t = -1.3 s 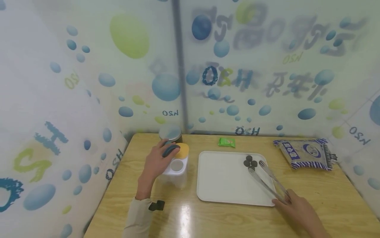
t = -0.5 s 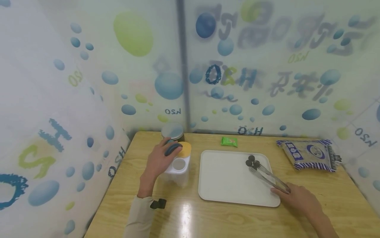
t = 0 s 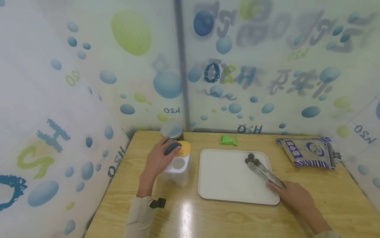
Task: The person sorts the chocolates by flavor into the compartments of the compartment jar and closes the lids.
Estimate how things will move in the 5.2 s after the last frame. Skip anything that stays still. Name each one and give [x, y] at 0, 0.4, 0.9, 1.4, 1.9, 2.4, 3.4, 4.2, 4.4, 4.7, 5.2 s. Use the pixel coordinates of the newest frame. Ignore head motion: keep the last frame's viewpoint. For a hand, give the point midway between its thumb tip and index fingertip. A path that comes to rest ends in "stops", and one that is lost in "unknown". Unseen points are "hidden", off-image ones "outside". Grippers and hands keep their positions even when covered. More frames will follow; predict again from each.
metal tongs: [270, 177] [270, 177] [272, 178] [267, 175] [252, 172] [235, 169] [202, 170] [216, 172] [226, 171] [241, 172] [268, 174]
round dark chocolate: [252, 166] [252, 166] [254, 164] [250, 160] [235, 157] [218, 153] [183, 159] hidden hidden hidden hidden
right hand: [274, 190] [274, 190] [276, 190] [268, 188] [253, 182] [235, 179] [203, 181] [217, 183] [228, 183] [243, 183] [268, 185]

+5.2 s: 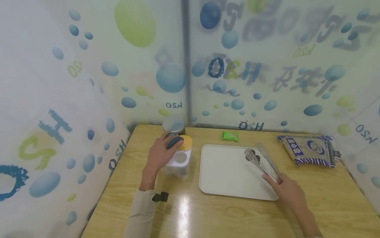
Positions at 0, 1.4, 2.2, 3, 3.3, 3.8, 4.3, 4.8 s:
metal tongs: [270, 171] [275, 172] [272, 167] [242, 165] [227, 165] [205, 168] stops
round dark chocolate: [257, 158] [259, 156] [256, 151] [226, 147] [210, 148] [186, 154] [184, 154] hidden
right hand: [269, 181] [274, 182] [272, 179] [241, 175] [226, 176] [207, 179] stops

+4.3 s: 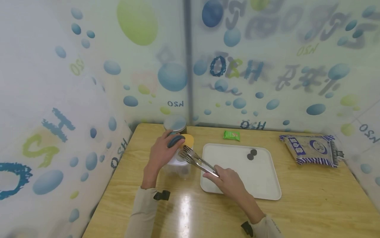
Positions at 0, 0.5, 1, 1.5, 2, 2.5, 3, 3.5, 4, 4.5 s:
metal tongs: [205, 167] [206, 166] [214, 168] [232, 169] [258, 169] [265, 171] [264, 170] [264, 169] [258, 168] [244, 166]
round dark chocolate: [250, 157] [250, 157] [250, 157] [250, 157] [250, 157] [250, 157] [251, 155] [250, 155] [244, 152] [228, 150]
right hand: [208, 178] [208, 178] [214, 179] [232, 180] [256, 178] [263, 180] [262, 180] [263, 179] [258, 179] [243, 177]

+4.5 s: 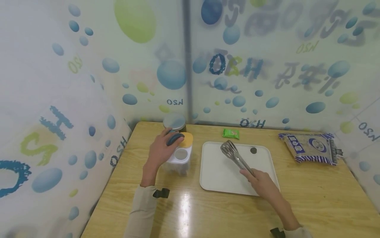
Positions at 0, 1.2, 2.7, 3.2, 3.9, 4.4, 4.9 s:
metal tongs: [243, 165] [203, 168] [231, 169] [255, 165] [266, 164] stops
round dark chocolate: [227, 148] [184, 152] hidden hidden hidden hidden hidden
right hand: [242, 175] [203, 178] [230, 180] [252, 173] [263, 174] stops

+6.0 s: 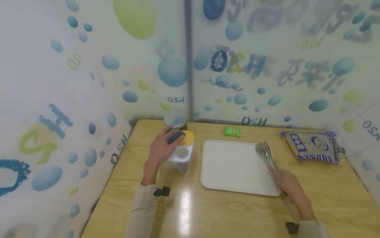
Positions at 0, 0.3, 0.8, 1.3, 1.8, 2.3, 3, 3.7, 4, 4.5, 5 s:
metal tongs: [273, 163] [274, 160] [276, 166] [276, 166] [275, 168] [271, 167] [263, 171] [256, 168] [246, 167] [222, 166] [206, 164]
round dark chocolate: [261, 148] [262, 149] [266, 150] [261, 152] [261, 153] [256, 152] [248, 156] [240, 152] [227, 151] [202, 149] [185, 151]
right hand: [270, 174] [272, 173] [275, 178] [275, 178] [273, 182] [269, 181] [262, 183] [256, 181] [246, 179] [224, 179] [209, 176]

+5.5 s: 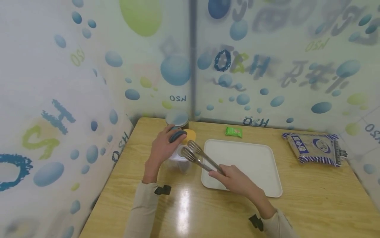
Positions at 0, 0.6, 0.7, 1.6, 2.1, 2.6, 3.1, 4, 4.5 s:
metal tongs: [210, 164] [235, 164] [242, 166] [298, 184] [301, 189] [303, 191] [304, 194] stops
blue flip lid of the compartment jar: [177, 136] [177, 136] [177, 137] [178, 136] [181, 138] [181, 138] [181, 138] [183, 150] [184, 151]
right hand: [212, 176] [235, 175] [240, 176] [296, 187] [297, 196] unknown

